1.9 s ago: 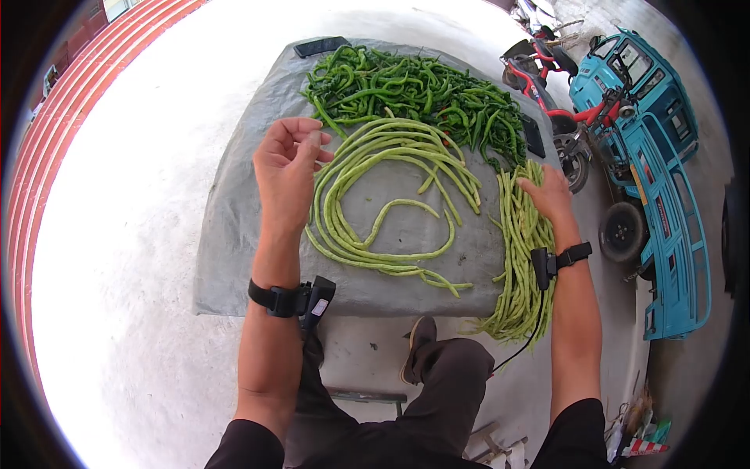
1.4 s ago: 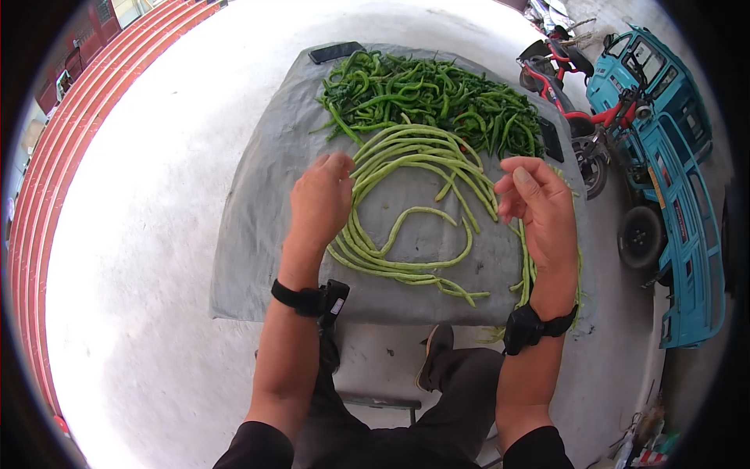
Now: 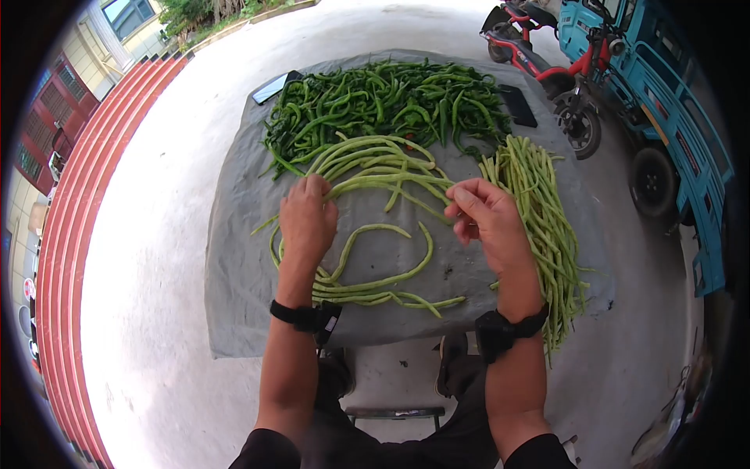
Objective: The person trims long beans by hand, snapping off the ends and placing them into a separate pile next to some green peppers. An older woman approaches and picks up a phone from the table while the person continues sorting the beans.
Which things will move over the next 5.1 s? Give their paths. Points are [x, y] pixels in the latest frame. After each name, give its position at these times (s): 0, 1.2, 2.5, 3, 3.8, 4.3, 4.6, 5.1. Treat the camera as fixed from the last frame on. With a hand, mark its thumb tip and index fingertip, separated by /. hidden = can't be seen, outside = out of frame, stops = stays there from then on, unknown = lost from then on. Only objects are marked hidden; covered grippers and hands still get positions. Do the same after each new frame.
bunch of long green beans: [337, 189] [398, 210] [416, 208] [431, 182] [422, 177] [413, 176] [396, 180] [404, 231]
left hand: [327, 202]/[325, 191] [399, 233]/[389, 212] [403, 231]/[397, 227] [348, 220]/[335, 209] [289, 208]/[278, 194] [263, 205]/[255, 191] [220, 203]/[217, 192] [241, 245]/[249, 229]
right hand: [458, 189]/[451, 197] [440, 183]/[410, 173] [470, 177]/[434, 165] [587, 170]/[567, 161] [616, 186]/[598, 171] [617, 196]/[604, 183] [608, 190]/[594, 180] [581, 172]/[562, 169]

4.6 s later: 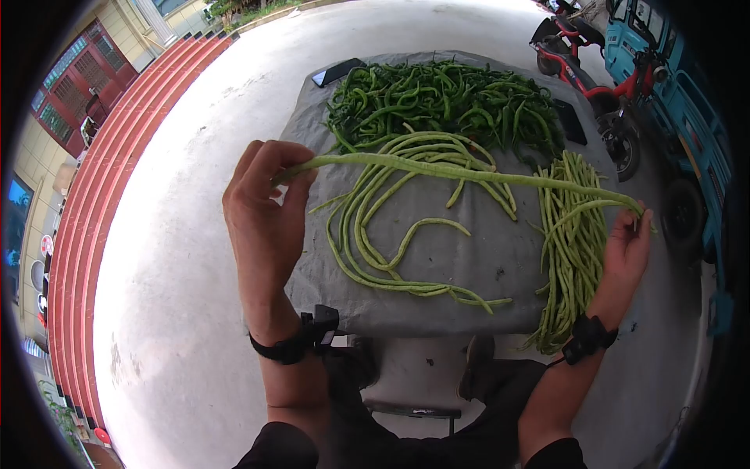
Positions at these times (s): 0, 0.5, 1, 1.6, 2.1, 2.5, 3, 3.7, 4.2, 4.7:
bunch of long green beans: [480, 176] [483, 225] [499, 240] [519, 247] [530, 253] [535, 260] [535, 269] [530, 264] [522, 256] [519, 254]
left hand: [305, 171]/[305, 159] [304, 220]/[315, 206] [319, 213]/[332, 180] [360, 193]/[363, 190] [372, 197]/[363, 193] [372, 199]/[366, 191] [373, 192]/[365, 182] [363, 169]/[354, 166] [384, 195]/[387, 181] [389, 193]/[383, 191]
right hand: [649, 213]/[638, 203] [632, 193]/[616, 188] [624, 192]/[607, 194] [639, 194]/[621, 203] [632, 194]/[615, 202] [628, 193]/[608, 202] [628, 193]/[605, 203] [607, 190]/[585, 203] [573, 187]/[551, 203] [555, 189]/[540, 204]

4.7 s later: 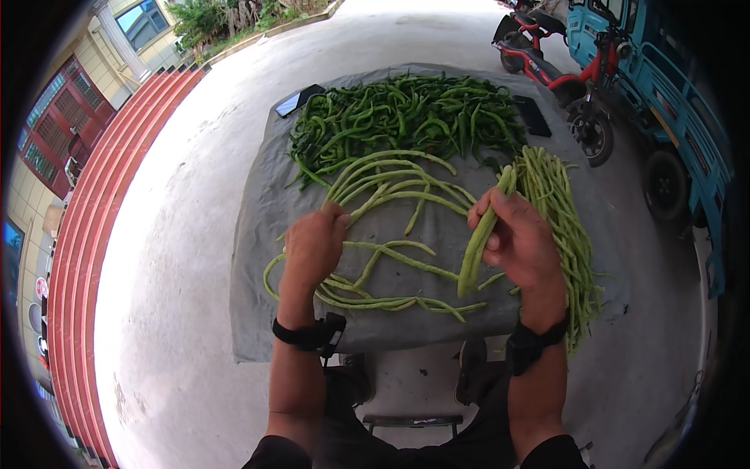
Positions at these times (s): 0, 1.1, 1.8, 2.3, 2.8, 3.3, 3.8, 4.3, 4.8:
bunch of long green beans: [471, 260] [458, 219] [479, 226] [507, 207] [517, 263] [454, 200] [420, 216] [459, 251] [479, 254]
left hand: [345, 217]/[341, 215] [413, 226]/[415, 230] [438, 265]/[443, 244] [408, 251]/[412, 231] [493, 297]/[499, 257] [321, 226]/[320, 208] [277, 248]/[266, 225] [347, 231]/[340, 200] [400, 228]/[401, 216]
right hand: [502, 191]/[487, 208] [500, 182]/[476, 175] [571, 176]/[549, 164] [636, 189]/[618, 165] [641, 202]/[621, 182] [645, 190]/[626, 162] [564, 175]/[543, 165] [547, 178]/[531, 175] [547, 177]/[526, 177]

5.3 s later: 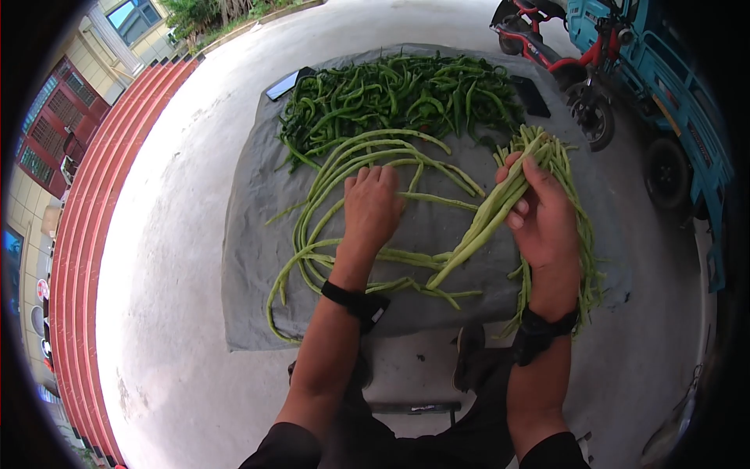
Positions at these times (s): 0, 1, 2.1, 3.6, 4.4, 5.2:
bunch of long green beans: [478, 234] [461, 210] [454, 200] [439, 202] [449, 203] [441, 202]
left hand: [398, 200]/[394, 184] [409, 201]/[406, 183] [416, 224]/[422, 200] [426, 210]/[428, 228] [435, 218]/[437, 220] [438, 217]/[441, 206]
right hand: [534, 157]/[513, 159] [492, 163]/[488, 169] [498, 155]/[486, 154] [462, 186]/[448, 162] [460, 180]/[456, 177] [440, 191]/[439, 189]

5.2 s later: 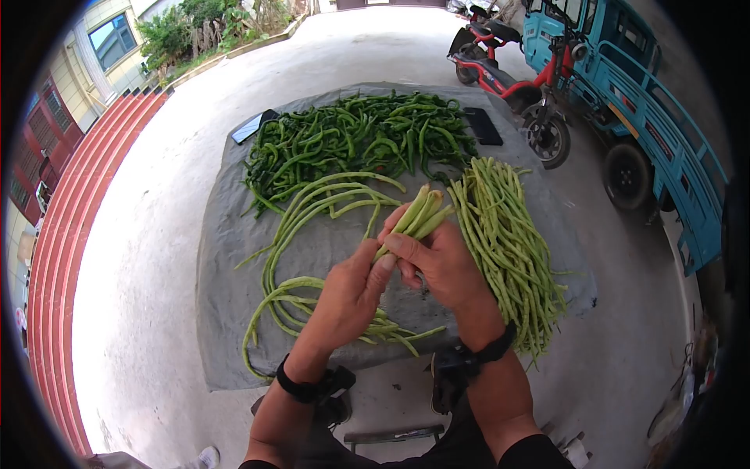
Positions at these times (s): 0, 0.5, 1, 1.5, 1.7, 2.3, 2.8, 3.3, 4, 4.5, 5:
bunch of long green beans: [393, 244] [384, 248] [348, 236] [340, 236] [343, 234] [341, 234] [341, 234] [339, 234] [327, 231] [300, 236] [322, 243]
left hand: [391, 257]/[394, 246] [385, 254]/[388, 238] [347, 236]/[361, 254] [341, 236]/[355, 256] [344, 236]/[357, 255] [341, 235]/[355, 254] [340, 235]/[357, 253] [340, 235]/[354, 254] [328, 231]/[343, 251] [293, 233]/[316, 248] [315, 242]/[333, 253]
right hand: [390, 235]/[390, 232] [389, 242]/[382, 225] [445, 194]/[439, 178] [528, 184]/[519, 185] [535, 182]/[524, 189] [562, 183]/[541, 208] [549, 180]/[525, 194] [538, 180]/[513, 174] [572, 88]/[567, 101] [505, 134]/[517, 127] [483, 139]/[497, 123]

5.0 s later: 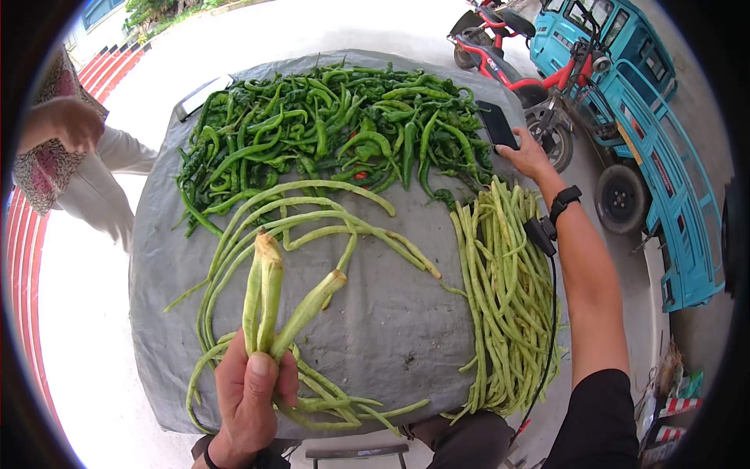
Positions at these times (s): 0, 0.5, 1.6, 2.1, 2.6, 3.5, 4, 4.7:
bunch of long green beans: [265, 342] [259, 344] [347, 392] [427, 437] outside hidden hidden hidden
left hand: [253, 355]/[284, 347] [248, 359]/[284, 360] [353, 412]/[341, 371] [389, 425]/[378, 400] [376, 429]/[375, 419] outside/[395, 457] [381, 462]/[384, 454] [405, 464]/[419, 457]
right hand: [499, 147]/[517, 129] [557, 123]/[556, 124] [350, 386]/[338, 372] [572, 464]/[549, 452] unknown

